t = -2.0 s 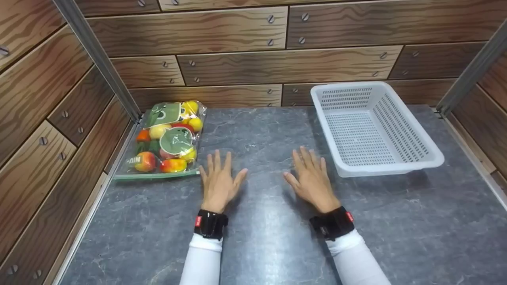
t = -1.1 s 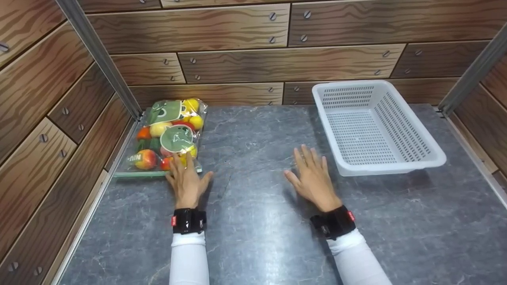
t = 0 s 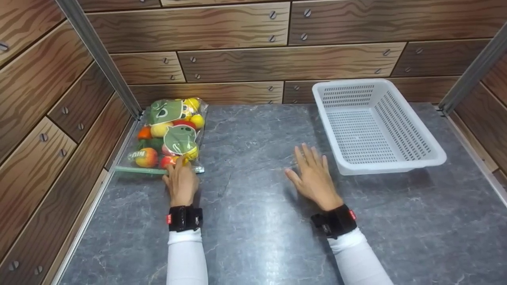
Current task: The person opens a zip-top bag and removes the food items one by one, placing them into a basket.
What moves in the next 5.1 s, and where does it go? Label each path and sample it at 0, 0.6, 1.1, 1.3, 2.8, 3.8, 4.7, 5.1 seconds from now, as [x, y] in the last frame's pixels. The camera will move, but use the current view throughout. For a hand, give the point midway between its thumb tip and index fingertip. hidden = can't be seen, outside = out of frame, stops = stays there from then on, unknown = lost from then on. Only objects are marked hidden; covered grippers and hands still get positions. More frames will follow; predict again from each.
clear zip-top bag with green cartoon print: [167, 138] [177, 141] [183, 146] [181, 147] [234, 159] [257, 149] stops
red and yellow mango: [170, 162] hidden hidden hidden hidden [264, 166] [255, 173] [255, 175]
yellow-orange peach: [147, 158] [164, 165] [173, 168] [171, 173] [226, 191] [228, 171] [231, 176] [230, 178]
left hand: [200, 170] [216, 168] [222, 161] [218, 162] [285, 178] [277, 168] [300, 177] [297, 177]

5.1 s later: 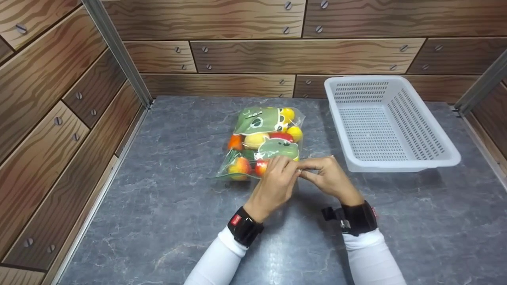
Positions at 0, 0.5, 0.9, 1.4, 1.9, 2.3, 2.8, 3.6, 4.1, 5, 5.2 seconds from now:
clear zip-top bag with green cartoon print: [265, 144] [267, 143] [270, 140] [274, 137] [276, 137] [277, 138] [277, 138] [279, 146] stops
red and yellow mango: [265, 167] [274, 161] [281, 157] [288, 149] [291, 149] [292, 149] [292, 150] [306, 165] [299, 176] [306, 168] [306, 166]
yellow-orange peach: [239, 169] [245, 168] [250, 160] [255, 151] [259, 151] [262, 155] [264, 154] [271, 162] [274, 174] [278, 163] [277, 162]
left hand: [305, 172] [294, 170] [279, 163] [253, 157] [241, 155] [254, 168] [255, 166] [265, 167] [261, 183] [262, 163] [258, 163]
right hand: [301, 173] [311, 168] [318, 160] [325, 155] [330, 154] [331, 152] [334, 154] [328, 156] [326, 146] [332, 145] [331, 147]

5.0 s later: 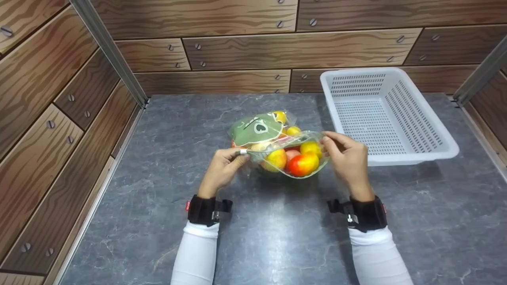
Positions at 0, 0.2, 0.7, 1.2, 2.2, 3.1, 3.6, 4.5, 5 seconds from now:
red and yellow mango: [303, 165] [303, 162] [302, 160] [300, 163] [294, 174] [304, 165] [304, 162] [304, 168] [304, 167]
yellow-orange peach: [274, 160] [273, 160] [270, 157] [267, 159] [268, 169] [272, 158] stops
pinkish-red apple: [292, 157] [291, 158] [288, 158] [286, 159] hidden [290, 172] stops
left hand: [259, 160] [255, 160] [254, 155] [252, 154] [256, 162] [257, 149] stops
right hand: [329, 140] [327, 143] [329, 143] [326, 142] [294, 142] [322, 163] [319, 163] [311, 170] [312, 168]

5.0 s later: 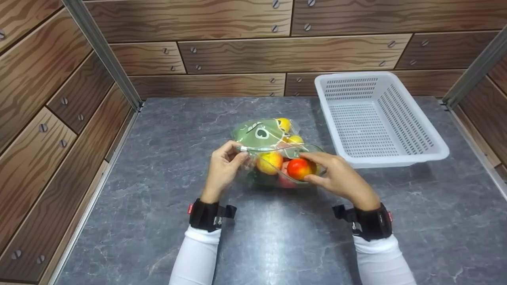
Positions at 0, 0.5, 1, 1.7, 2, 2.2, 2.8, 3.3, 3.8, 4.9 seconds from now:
red and yellow mango: [300, 169] [300, 168] [302, 165] [313, 152] [336, 141] [353, 138] [360, 139] [353, 145] [363, 142] [392, 134]
right hand: [308, 170] [307, 171] [308, 167] [320, 156] [342, 147] [357, 143] [365, 142] [358, 149] [361, 143] [302, 170]

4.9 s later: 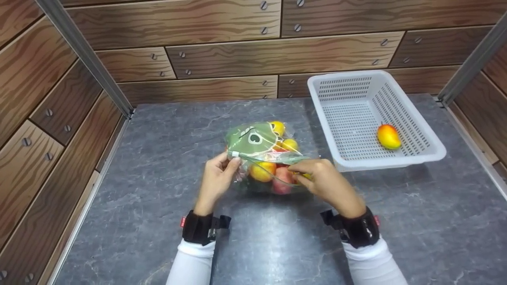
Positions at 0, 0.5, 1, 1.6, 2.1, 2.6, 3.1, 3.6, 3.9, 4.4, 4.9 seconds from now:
yellow-orange peach: [263, 170] [263, 171] [262, 171] [263, 172] [270, 171] [283, 172] [313, 155] [353, 138] [360, 144] [355, 147] [349, 150]
right hand: [296, 176] [279, 173] [278, 173] [275, 174] [284, 175] [299, 170] [331, 156] [364, 140] [367, 148] [360, 152] [365, 144]

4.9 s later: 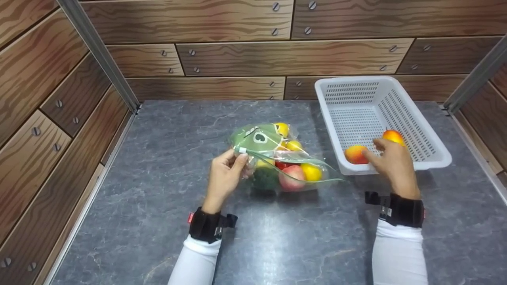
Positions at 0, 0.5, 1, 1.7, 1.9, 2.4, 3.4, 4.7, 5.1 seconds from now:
pinkish-red apple: [292, 177] [292, 177] [292, 177] [292, 177] [292, 177] [291, 185] [311, 164] [379, 145] [384, 149]
right hand: [371, 148] [328, 163] [308, 175] [300, 176] [298, 177] [295, 184] [317, 167] [382, 143] [387, 147]

